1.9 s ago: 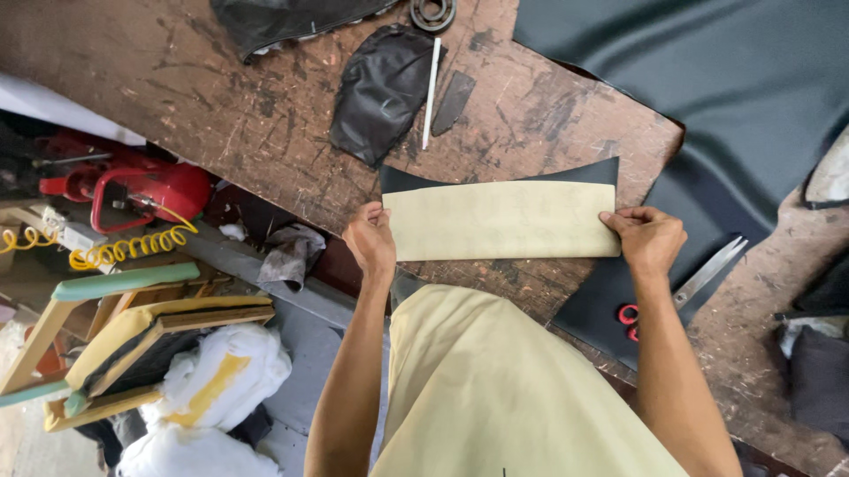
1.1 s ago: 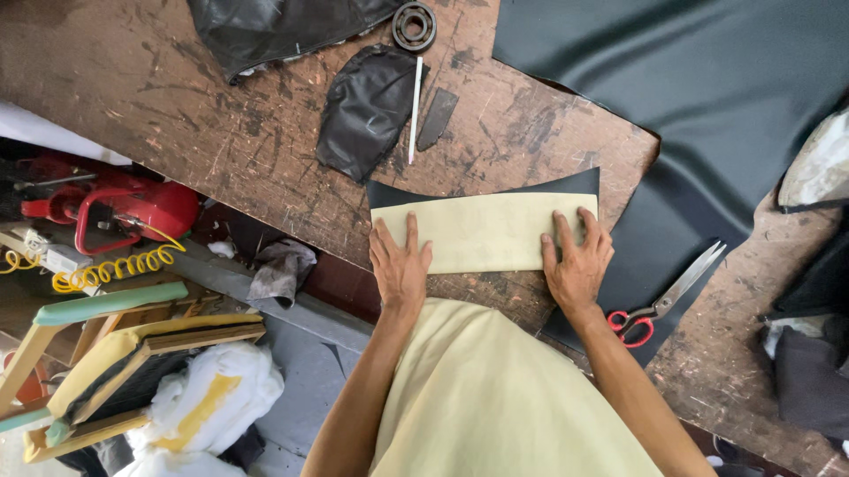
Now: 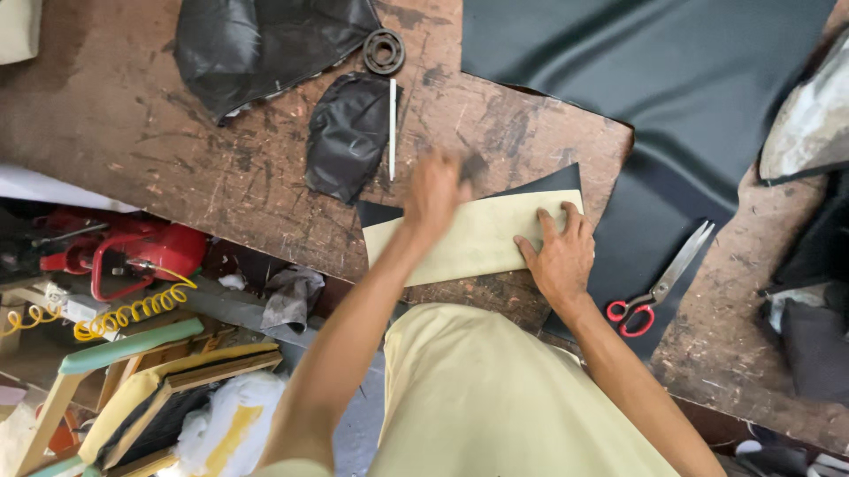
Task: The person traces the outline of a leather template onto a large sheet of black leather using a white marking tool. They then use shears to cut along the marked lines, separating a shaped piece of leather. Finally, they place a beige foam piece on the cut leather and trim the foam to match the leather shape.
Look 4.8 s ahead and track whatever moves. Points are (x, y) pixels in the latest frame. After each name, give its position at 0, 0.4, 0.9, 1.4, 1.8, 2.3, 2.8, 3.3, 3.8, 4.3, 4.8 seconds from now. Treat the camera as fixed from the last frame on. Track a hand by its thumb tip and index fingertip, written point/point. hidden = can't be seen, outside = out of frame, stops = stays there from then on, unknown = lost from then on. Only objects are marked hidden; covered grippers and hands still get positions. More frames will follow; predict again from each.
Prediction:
beige foam piece: (475, 237) (481, 241) (481, 240) (481, 242) (479, 244) (470, 238) (465, 237) (451, 241) (453, 244) (445, 239) (453, 239)
flat dark metal weight: (471, 167) (486, 219) (490, 220) (474, 223) stops
red-handled shears: (658, 290) (658, 290) (658, 290) (663, 295) (664, 290) (682, 299) (686, 217) (694, 193) (695, 183) (687, 187) (663, 195)
left hand: (463, 190)/(454, 159) (479, 235)/(479, 209) (480, 232)/(486, 205) (534, 248)/(561, 226) (541, 255)/(575, 221) (554, 238)/(560, 201) (556, 238)/(563, 199) (555, 242)/(554, 205) (553, 245)/(547, 208) stops
right hand: (518, 242)/(541, 211) (519, 241)/(542, 211) (533, 239)/(560, 208) (632, 318)/(653, 314) (630, 315)/(653, 314) (674, 336)/(667, 333) (744, 245)/(732, 232) (758, 205)/(729, 196) (756, 200)/(730, 189) (742, 201)/(726, 192) (722, 204)/(700, 195)

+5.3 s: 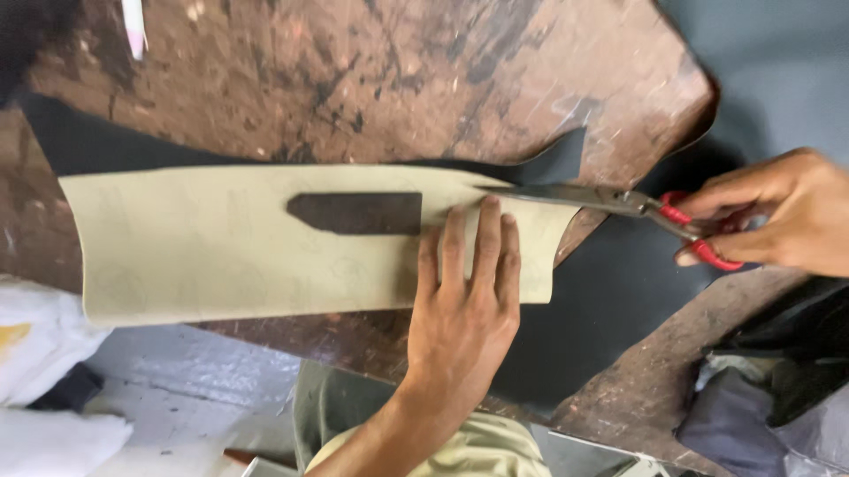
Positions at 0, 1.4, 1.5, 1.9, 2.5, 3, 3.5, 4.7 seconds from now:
red-handled shears: (629, 203) (584, 195) (571, 197) (565, 190) (549, 187) (529, 180) (515, 181) (525, 171)
left hand: (499, 280)/(501, 216) (493, 283)/(497, 229) (494, 284)/(498, 230) (492, 286)/(497, 229) (418, 273)/(409, 215) (413, 267)/(391, 207) (411, 269)/(384, 206) (341, 267)/(264, 191)
right hand: (700, 253)/(685, 224) (646, 253)/(636, 221) (641, 257)/(633, 222) (626, 251)/(621, 214) (626, 235)/(607, 208) (609, 230)/(590, 206) (605, 225)/(582, 204) (594, 216)/(575, 180)

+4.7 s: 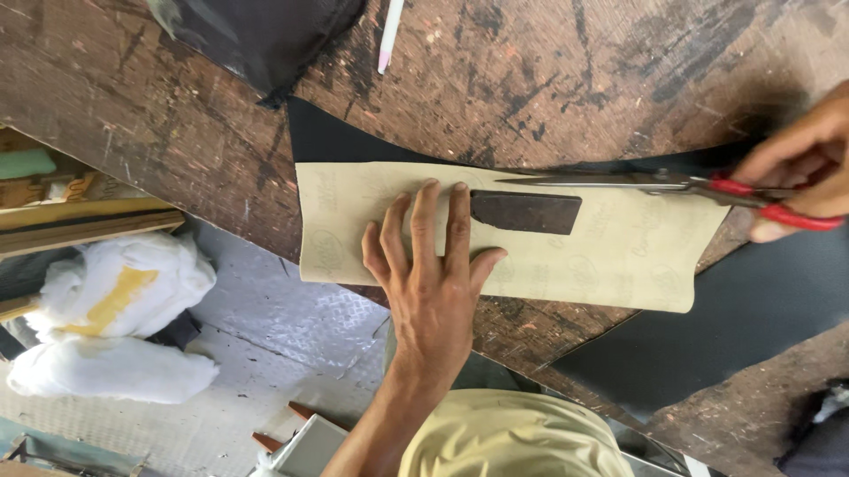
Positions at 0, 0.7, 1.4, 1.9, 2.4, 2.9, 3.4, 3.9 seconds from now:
beige foam piece: (501, 236) (496, 235) (496, 236) (492, 234) (485, 235) (468, 242) (479, 248) (482, 250)
red-handled shears: (666, 182) (606, 181) (587, 181) (577, 183) (571, 178) (558, 161) (543, 158) (518, 156)
left hand: (504, 258)/(460, 188) (502, 258)/(458, 189) (501, 256)/(458, 190) (498, 254)/(455, 190) (453, 244)/(431, 197) (417, 228)/(400, 200) (421, 229)/(402, 202) (425, 235)/(368, 202)
right hand: (742, 233)/(721, 195) (681, 234)/(669, 202) (663, 238)/(655, 206) (643, 239)/(634, 207) (638, 234)/(626, 204) (632, 221)/(617, 186) (621, 211)/(601, 187) (601, 211)/(586, 175)

